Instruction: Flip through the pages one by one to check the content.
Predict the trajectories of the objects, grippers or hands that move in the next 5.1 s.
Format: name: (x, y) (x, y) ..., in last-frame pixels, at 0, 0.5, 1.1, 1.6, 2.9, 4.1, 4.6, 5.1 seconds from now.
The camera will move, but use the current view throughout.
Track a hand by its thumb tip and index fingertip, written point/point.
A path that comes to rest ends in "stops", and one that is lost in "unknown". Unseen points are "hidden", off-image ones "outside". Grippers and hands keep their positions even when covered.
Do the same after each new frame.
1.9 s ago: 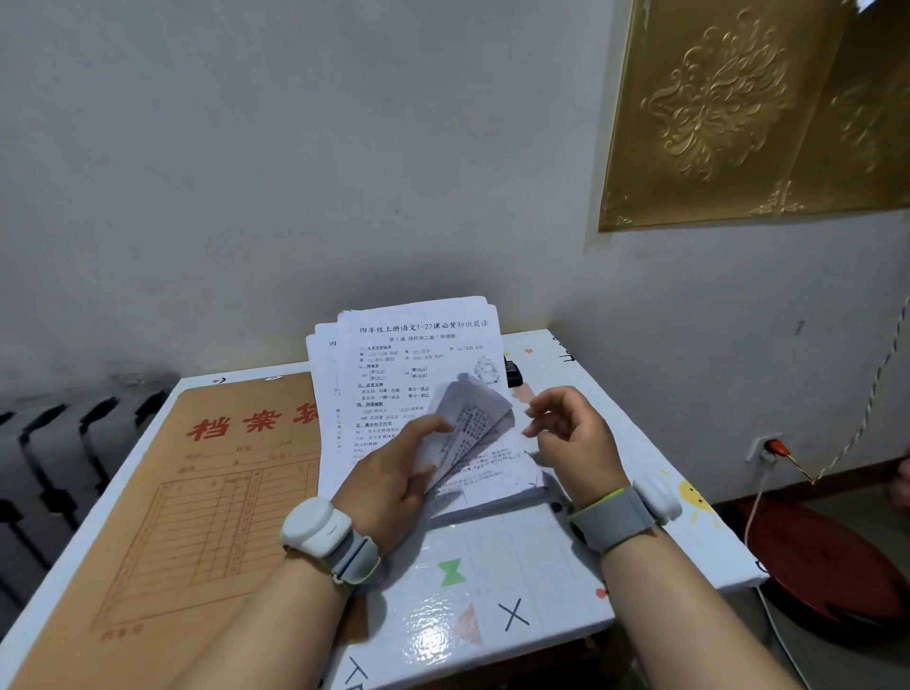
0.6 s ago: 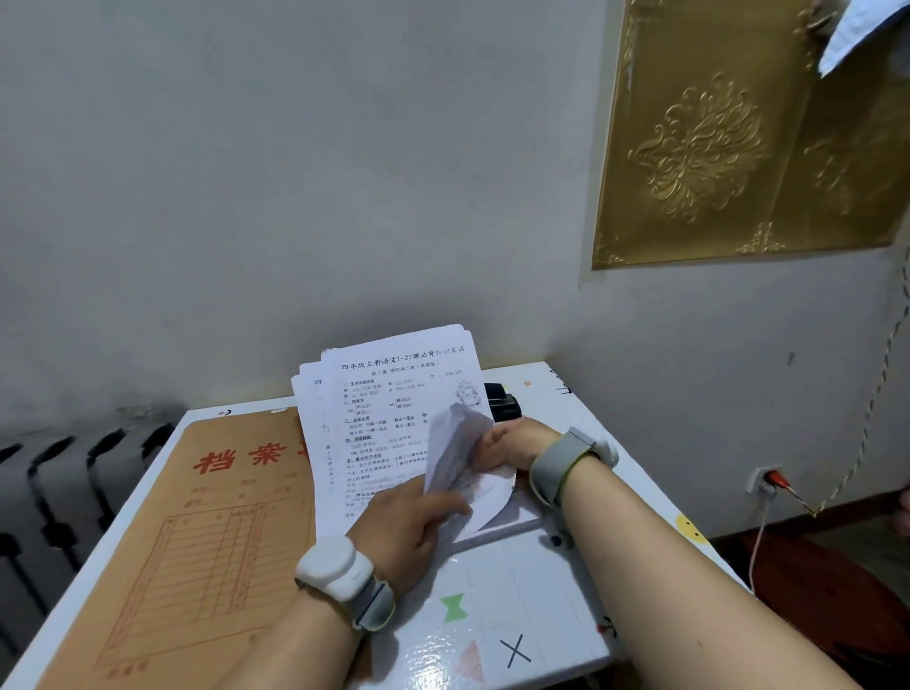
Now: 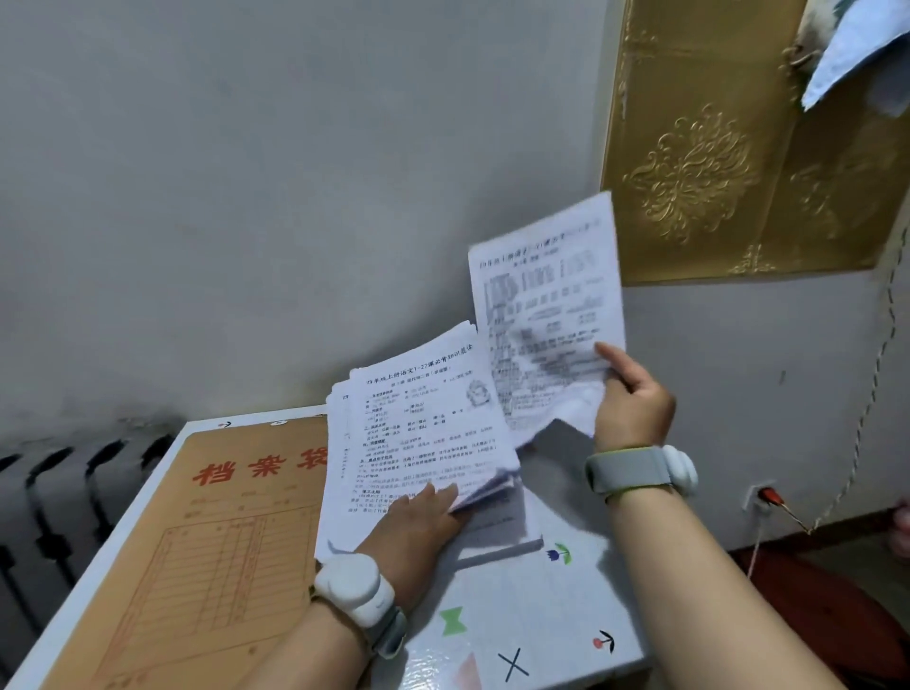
stack of printed pages: (424, 444) (419, 463) (423, 495) (420, 456) (422, 458) stops
printed sheet with word lists: (549, 316) (523, 304) (421, 421) (418, 430) (418, 437) stops
left hand: (449, 555)/(483, 514) (446, 556)/(480, 525) (460, 536)/(469, 533) (440, 519)/(459, 508) (460, 525)/(457, 488) (479, 570)/(478, 505) (457, 518)/(461, 506) (440, 499)/(417, 523)
right hand: (612, 376)/(600, 341) (558, 378)/(566, 348) (481, 456)/(484, 442) (511, 463)/(516, 473) (511, 484)/(505, 475) (506, 474)/(508, 451) (530, 472)/(530, 464) (527, 479)/(519, 471)

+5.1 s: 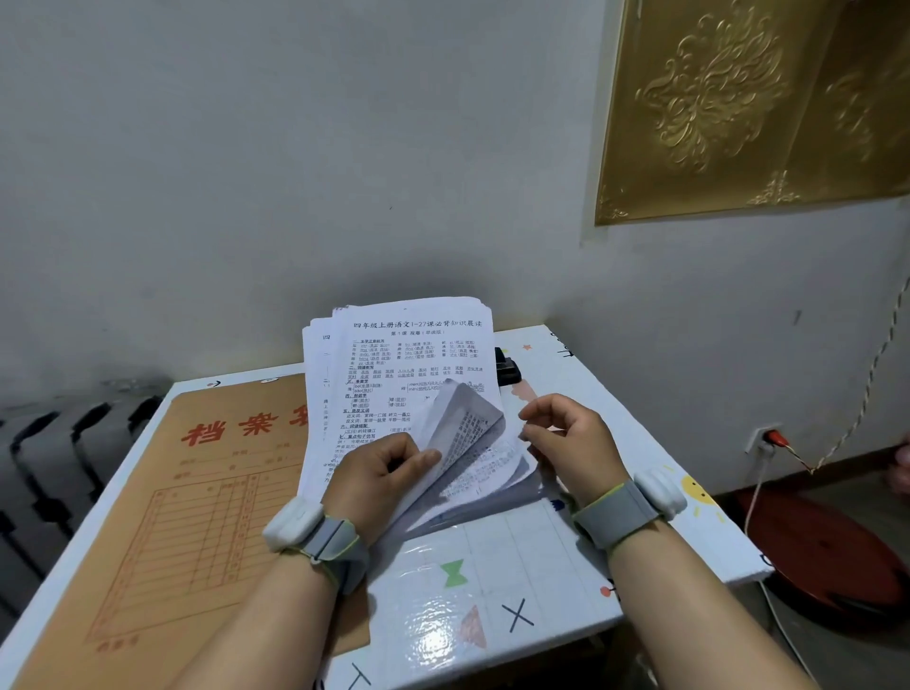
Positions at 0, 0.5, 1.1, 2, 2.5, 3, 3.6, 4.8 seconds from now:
left hand: (438, 453)/(415, 478) (455, 467)/(462, 456) (447, 468)/(448, 479) (442, 462)/(431, 469) (447, 474)/(461, 444) (436, 462)/(467, 428) (468, 503)/(470, 433) (417, 449)/(413, 446)
right hand: (530, 429)/(522, 422) (531, 432)/(512, 421) (528, 420)/(512, 426) (528, 410)/(518, 419) (531, 425)/(527, 416) (531, 432)/(523, 420) (542, 431)/(530, 422) (552, 444)/(528, 440)

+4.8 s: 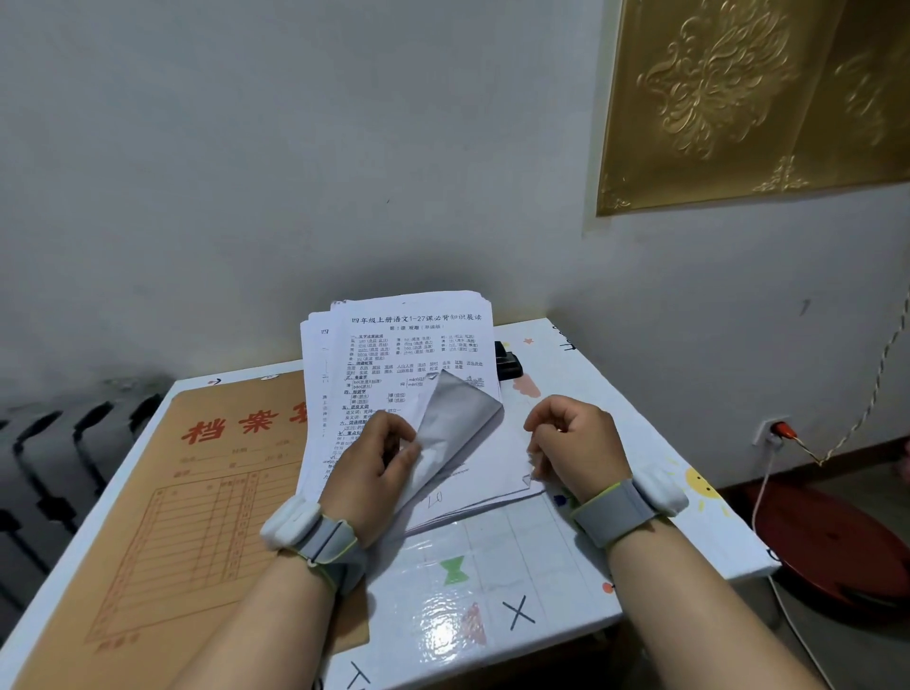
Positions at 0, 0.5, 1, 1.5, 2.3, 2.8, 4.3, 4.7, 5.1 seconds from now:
left hand: (416, 445)/(412, 442) (463, 491)/(462, 452) (457, 477)/(462, 449) (472, 497)/(467, 455) (450, 473)/(460, 449) (429, 463)/(468, 435) (446, 455)/(432, 476) (453, 472)/(451, 477) (449, 473)/(445, 481)
right hand: (553, 439)/(528, 435) (556, 433)/(525, 419) (531, 466)/(510, 465) (530, 427)/(520, 428) (523, 412)/(501, 417) (554, 405)/(527, 402) (546, 437)/(521, 432) (553, 424)/(529, 419) (554, 437)/(526, 429)

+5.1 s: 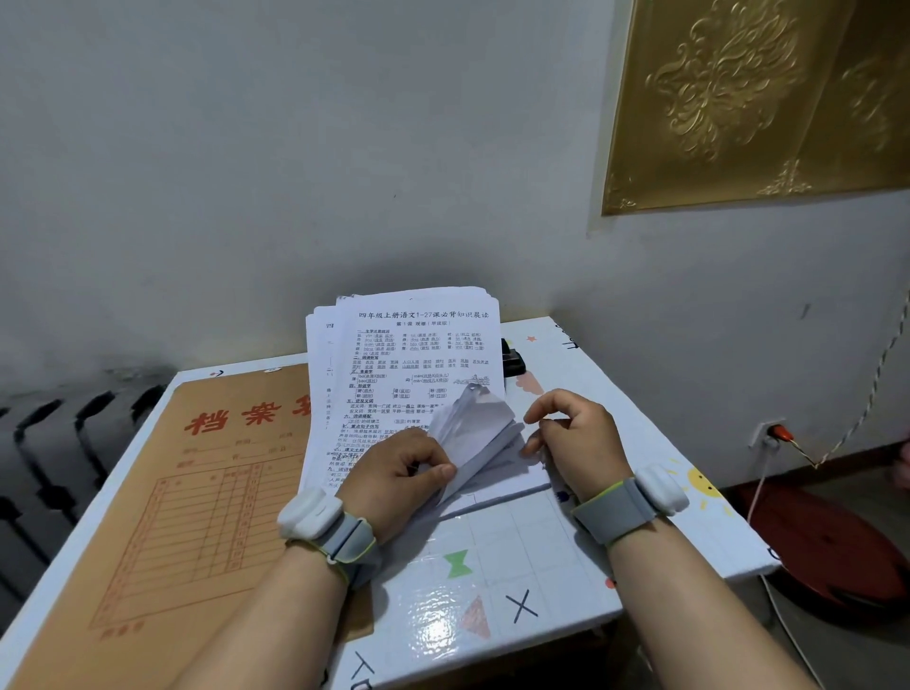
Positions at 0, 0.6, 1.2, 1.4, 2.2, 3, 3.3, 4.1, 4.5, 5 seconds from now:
left hand: (454, 467)/(449, 475) (436, 444)/(436, 443) (461, 468)/(486, 443) (479, 507)/(483, 443) (482, 508)/(486, 436) (470, 501)/(478, 431) (468, 493)/(474, 430) (476, 523)/(481, 442) (460, 479)/(473, 434) (471, 510)/(477, 434)
right hand: (558, 433)/(531, 425) (550, 450)/(519, 456) (557, 427)/(534, 403) (562, 430)/(535, 407) (518, 434)/(522, 412) (540, 424)/(528, 404) (547, 430)/(529, 405) (494, 458)/(487, 447) (496, 456)/(489, 431) (490, 456)/(492, 453)

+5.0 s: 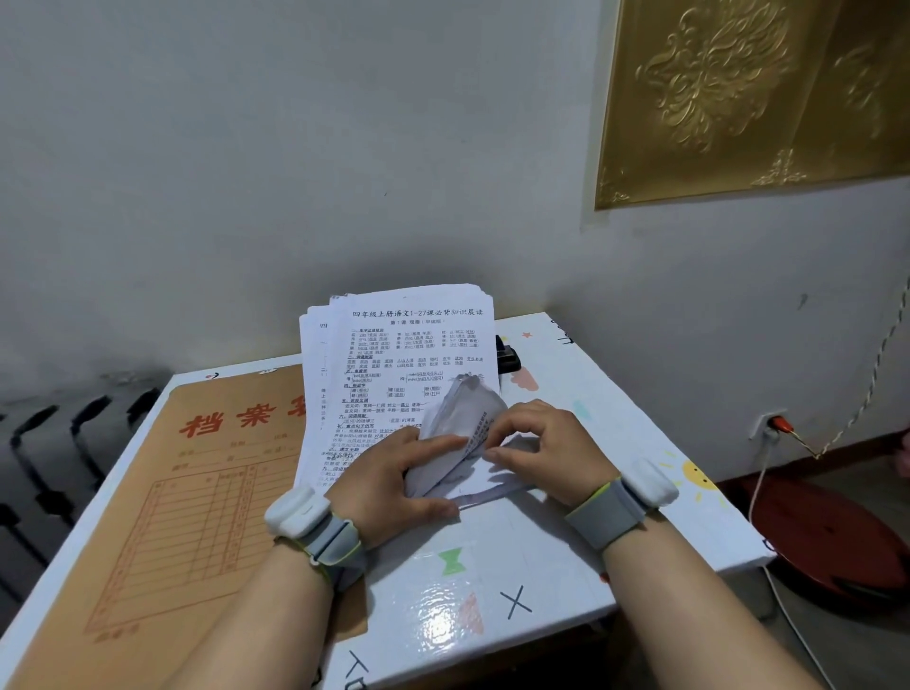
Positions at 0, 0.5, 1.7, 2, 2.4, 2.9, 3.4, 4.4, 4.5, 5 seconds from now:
stack of printed pages: (411, 404) (411, 404) (404, 403) (391, 401) (401, 413) (382, 426) (396, 424) stops
printed sheet with word lists: (411, 384) (411, 384) (407, 384) (396, 387) (403, 398) (358, 394) (370, 388) (384, 386) stops
printed sheet with dense text: hidden hidden hidden (491, 335) (597, 253) (485, 341) (513, 321) (550, 309) stops
left hand: (464, 507)/(470, 431) (459, 491)/(465, 426) (437, 467)/(456, 407) (422, 474)/(445, 412) (481, 516)/(446, 462) (440, 515)/(437, 449) (390, 446)/(405, 421) (379, 458)/(404, 422) (375, 463)/(423, 448) (408, 488)/(421, 439)
right hand: (483, 454)/(485, 450) (505, 424)/(500, 426) (488, 427)/(496, 419) (529, 362)/(529, 374) (624, 313)/(617, 319) (533, 385)/(531, 391) (549, 378)/(549, 372) (573, 374)/(575, 365) stops

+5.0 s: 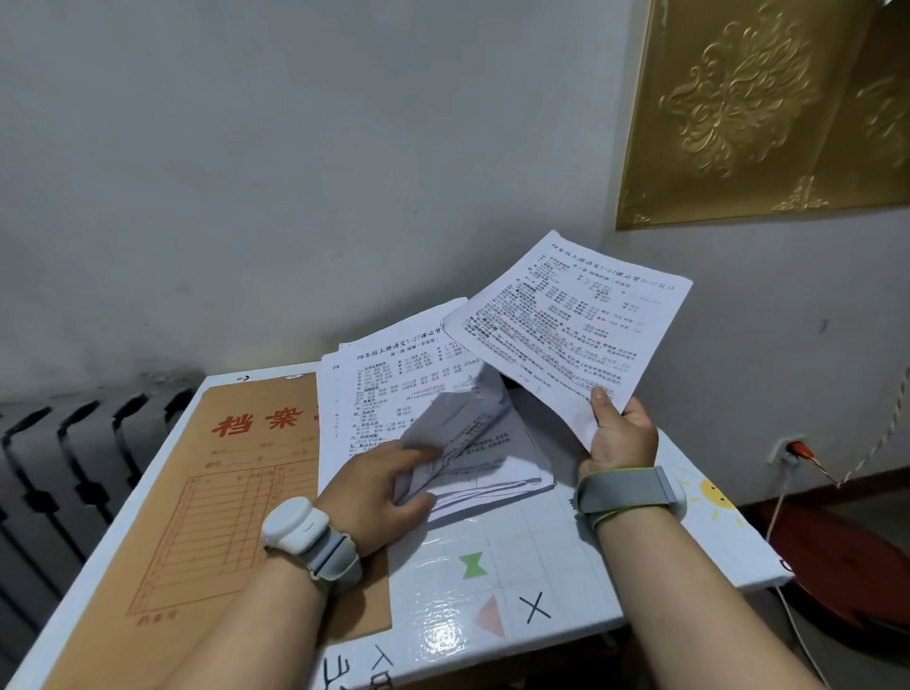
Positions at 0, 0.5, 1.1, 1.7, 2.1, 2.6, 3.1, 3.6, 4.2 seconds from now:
stack of printed pages: (424, 424) (425, 424) (410, 431) (407, 417) (406, 424) (396, 417) (403, 427) stops
printed sheet with word lists: (412, 391) (412, 389) (411, 392) (410, 394) (413, 409) (402, 403) (401, 408) (393, 403) (390, 402)
left hand: (434, 492)/(445, 446) (427, 477)/(444, 442) (288, 381)/(290, 384) (419, 456)/(431, 431) (490, 526)/(462, 428) (454, 459)/(453, 428) (484, 486)/(481, 409) (437, 451)/(458, 439) (442, 463)/(440, 427)
right hand: (592, 390)/(595, 381) (590, 389)/(593, 381) (588, 378)/(585, 375) (505, 416)/(481, 382) (497, 419)/(512, 406) (500, 417)/(500, 399) (485, 439)/(491, 399) (503, 436)/(510, 404) (520, 441)/(513, 407)

